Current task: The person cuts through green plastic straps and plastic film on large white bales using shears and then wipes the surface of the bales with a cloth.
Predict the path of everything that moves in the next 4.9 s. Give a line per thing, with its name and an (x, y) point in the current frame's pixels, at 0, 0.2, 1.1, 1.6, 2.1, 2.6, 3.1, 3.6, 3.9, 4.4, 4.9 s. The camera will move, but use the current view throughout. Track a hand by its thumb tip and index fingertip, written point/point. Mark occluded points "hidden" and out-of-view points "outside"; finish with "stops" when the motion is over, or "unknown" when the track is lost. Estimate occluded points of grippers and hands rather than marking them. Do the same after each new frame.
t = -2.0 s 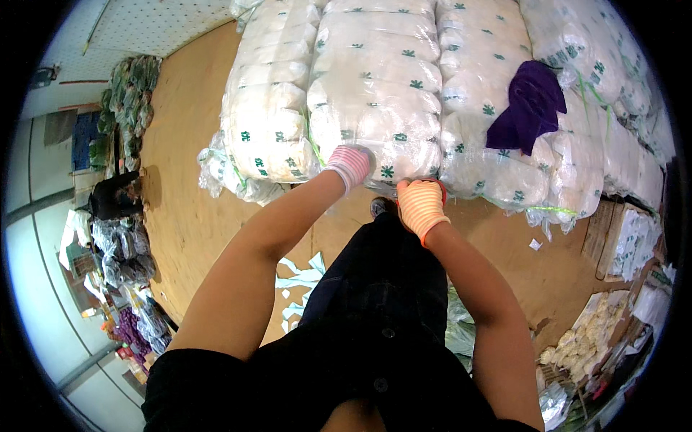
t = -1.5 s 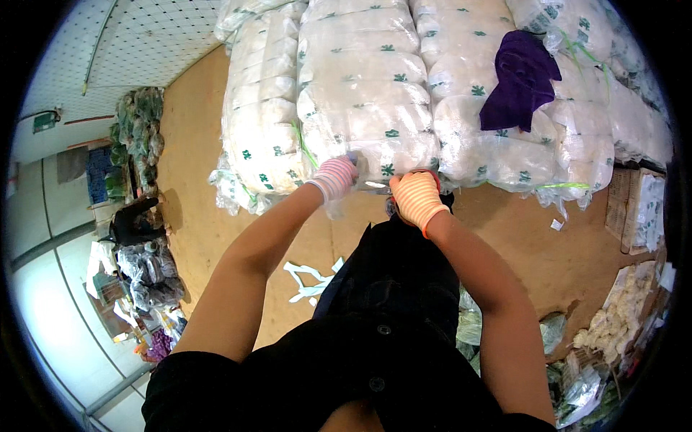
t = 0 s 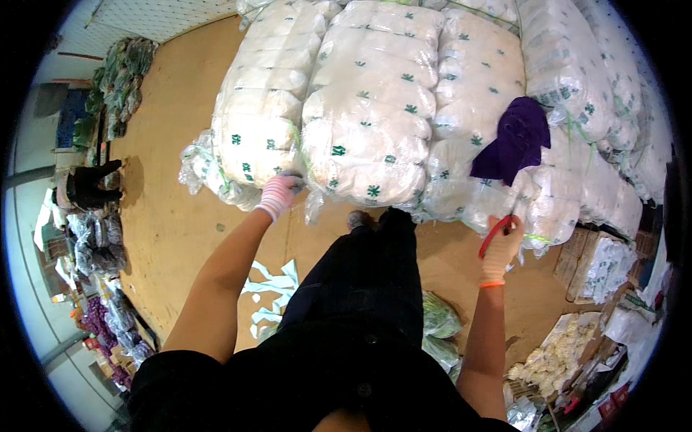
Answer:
red-handled shears: (501, 227) (524, 207) (512, 206) (512, 206) (512, 206) (512, 206) (512, 206) (512, 206) (512, 206) (512, 214) (508, 217)
purple cloth: (515, 140) (515, 140) (425, 110) (354, 152) (363, 173) (365, 155) (411, 40) (481, 104) (526, 139) (423, 141) (453, 152)
left hand: (297, 191)/(302, 181) (287, 206)/(287, 198) (320, 156)/(310, 162) (319, 159)/(308, 164) (319, 158)/(309, 164) (322, 160)/(314, 168) (337, 168)/(328, 178) (305, 162)/(271, 150) (345, 150)/(333, 131) (433, 122)/(436, 103) (484, 188)/(496, 172)
right hand: (490, 217)/(508, 216) (522, 200)/(528, 207) (409, 136)/(426, 108) (338, 193)/(329, 171) (361, 212)/(348, 201) (355, 178)/(353, 157) (412, 14)/outside (497, 100)/(486, 84) (539, 143)/(542, 117) (516, 202)/(535, 205) (497, 218)/(522, 220)

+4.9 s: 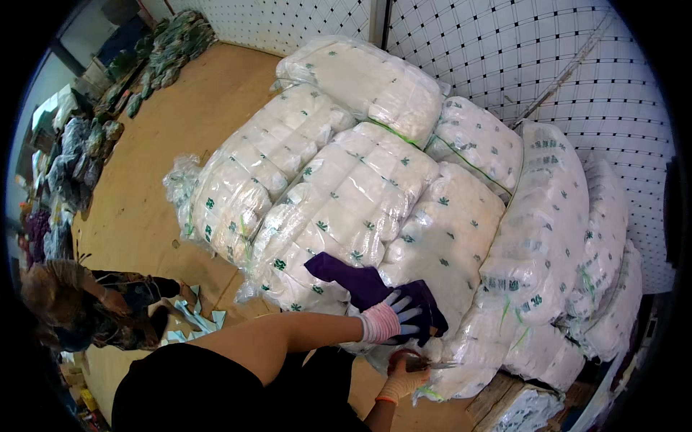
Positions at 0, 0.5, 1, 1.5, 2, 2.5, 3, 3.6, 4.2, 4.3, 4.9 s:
red-handled shears: (415, 364) (402, 371) (414, 393) (404, 413) (412, 357) (425, 348) (411, 335) (431, 341) (415, 343) (414, 341) (422, 334)
purple cloth: (384, 297) (441, 201) (449, 329) (488, 340) stops
left hand: (396, 338)/(415, 328) (479, 220)/(481, 200) (484, 357)/(491, 339) (432, 331)/(451, 316) (373, 320)/(390, 310) (372, 320)/(385, 311) (375, 321)/(389, 311) (400, 295)/(402, 288) (377, 316)/(382, 309) (381, 321)/(387, 314) (403, 325)/(399, 320)
right hand: (404, 362)/(429, 370) (390, 370)/(418, 362) (416, 401)/(420, 387) (416, 412)/(413, 396) (403, 368)/(417, 347) (429, 355)/(430, 340) (400, 337)/(413, 323) (421, 348)/(425, 335) (405, 344)/(408, 336) (407, 338)/(408, 330) (416, 327)/(412, 333)

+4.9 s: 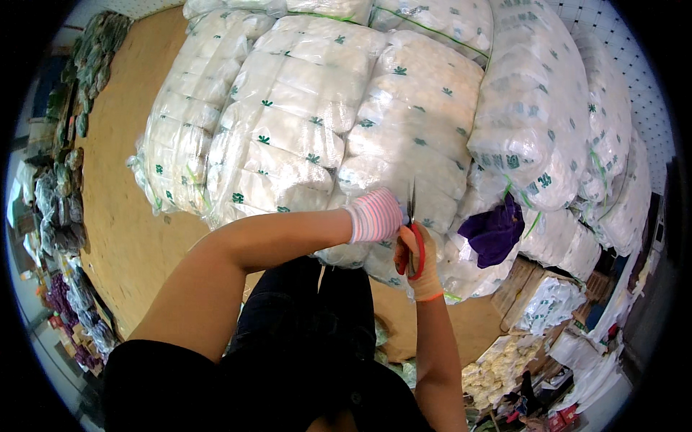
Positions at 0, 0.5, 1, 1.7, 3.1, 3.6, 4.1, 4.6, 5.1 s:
red-handled shears: (411, 235) (422, 197) (420, 184) (439, 137) (446, 109) (451, 98) (450, 77) (450, 77) (445, 71)
left hand: (389, 227)/(384, 222) (383, 188)/(383, 182) (391, 151)/(385, 146) (407, 107)/(403, 105) (430, 64)/(432, 56) (427, 56)/(424, 49) (432, 53)/(424, 43) (426, 51)/(420, 47) (421, 51)/(423, 48)
right hand: (402, 227)/(401, 235) (425, 182)/(414, 194) (425, 169)/(409, 179) (445, 124)/(429, 132) (461, 93)/(436, 102) (465, 80)/(440, 87) (467, 61)/(442, 65) (468, 60)/(442, 67) (462, 51)/(434, 57)

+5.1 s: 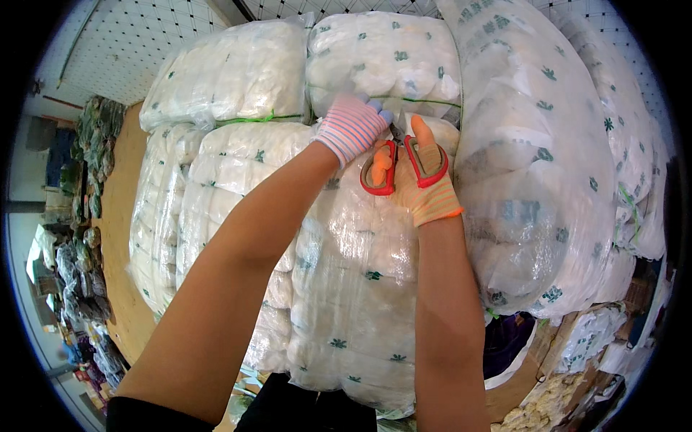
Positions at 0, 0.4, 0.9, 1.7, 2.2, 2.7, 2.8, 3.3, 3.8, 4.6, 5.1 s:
red-handled shears: (403, 157) (406, 154) (380, 380) (418, 380) (375, 366) (376, 381) (373, 389) (376, 391) (376, 411) (375, 405) (374, 400)
left hand: (374, 128)/(377, 122) (376, 125)/(379, 120) (348, 142)/(350, 131) (335, 344)/(339, 335) (337, 347)/(341, 341) (341, 369)/(343, 364) (340, 370)/(341, 365) (340, 380)/(339, 378) (342, 370)/(342, 366) (328, 371)/(336, 362) (324, 370)/(332, 360)
right hand: (421, 118)/(385, 139) (417, 117)/(398, 138) (378, 366)/(364, 364) (435, 371)/(435, 354) (401, 349)/(400, 339) (396, 370)/(394, 358) (400, 372)/(398, 362) (398, 383)/(393, 372) (394, 401)/(396, 388) (381, 389)/(385, 380) (379, 385)/(380, 377)

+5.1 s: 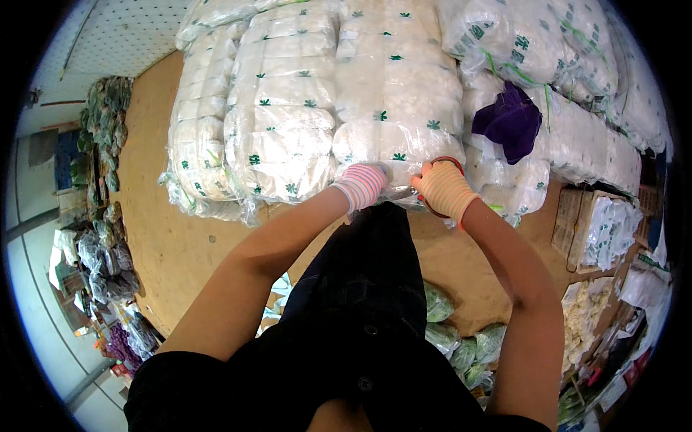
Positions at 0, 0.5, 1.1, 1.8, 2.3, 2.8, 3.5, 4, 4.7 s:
red-handled shears: (424, 190) (416, 192) (465, 241) (510, 183) stops
purple cloth: (509, 122) (509, 122) (509, 122) (509, 122) (465, 136) (397, 57) outside (431, 85) (376, 163)
left hand: (367, 196)/(373, 187) (369, 195)/(374, 189) (344, 198)/(353, 189) (308, 204)/(298, 206) (347, 128)/(345, 130) (339, 141)/(341, 141) (340, 142)/(346, 143) (347, 133)/(351, 134) (354, 168)/(351, 161)
right hand: (423, 194)/(423, 183) (423, 192)/(423, 185) (459, 233)/(466, 222) (521, 147)/(541, 147) (465, 141)/(486, 127) (379, 72)/(382, 50) (373, 7)/outside (418, 108)/(429, 91) (365, 197)/(363, 176)

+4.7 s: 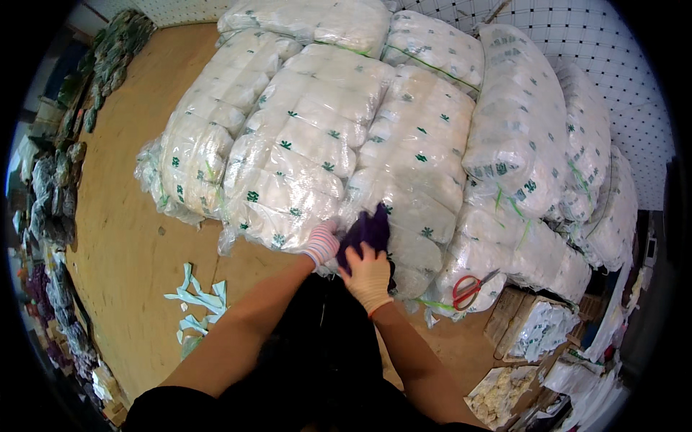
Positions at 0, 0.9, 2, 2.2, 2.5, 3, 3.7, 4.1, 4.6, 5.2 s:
purple cloth: (365, 240) (426, 319) (469, 366) (472, 371) (461, 387) (454, 379) (456, 373) (447, 379) (468, 357) (500, 388)
left hand: (340, 234)/(339, 226) (320, 246)/(320, 234) (373, 261)/(374, 249) (423, 232)/(421, 213) (444, 176)/(430, 146) (451, 247)/(448, 233) (447, 163)/(440, 146) (458, 218)/(448, 206) (419, 273)/(419, 259) (469, 352)/(474, 339)
right hand: (346, 268)/(351, 249) (429, 315)/(444, 307) (500, 368)/(496, 358) (497, 383)/(492, 373) (486, 393)/(483, 388) (477, 390)/(474, 387) (479, 383)/(479, 380) (469, 390)/(468, 387) (490, 364)/(485, 360) (515, 388)/(512, 383)

